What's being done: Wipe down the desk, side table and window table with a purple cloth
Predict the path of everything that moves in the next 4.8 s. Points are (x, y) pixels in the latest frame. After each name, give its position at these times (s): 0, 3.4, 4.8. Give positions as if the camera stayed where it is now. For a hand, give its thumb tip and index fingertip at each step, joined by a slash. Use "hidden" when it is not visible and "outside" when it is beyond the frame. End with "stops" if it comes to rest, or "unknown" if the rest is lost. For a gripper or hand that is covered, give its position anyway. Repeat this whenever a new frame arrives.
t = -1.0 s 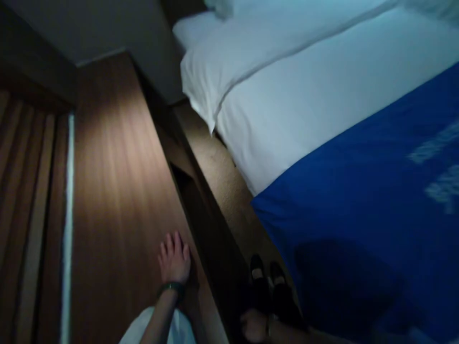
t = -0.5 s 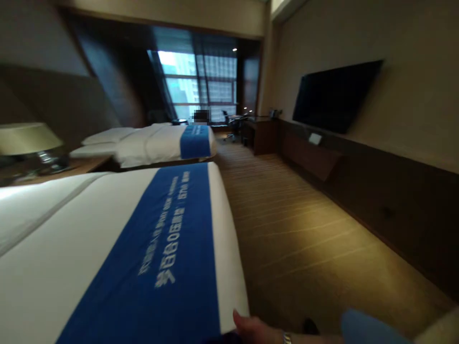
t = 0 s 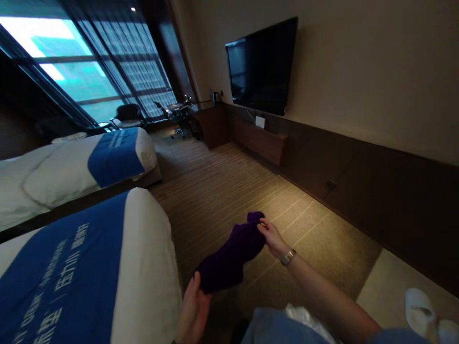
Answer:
purple cloth: (231, 256) (271, 128) (185, 127)
right hand: (253, 226)/(255, 224) (267, 127)/(271, 129) (185, 127)/(184, 130)

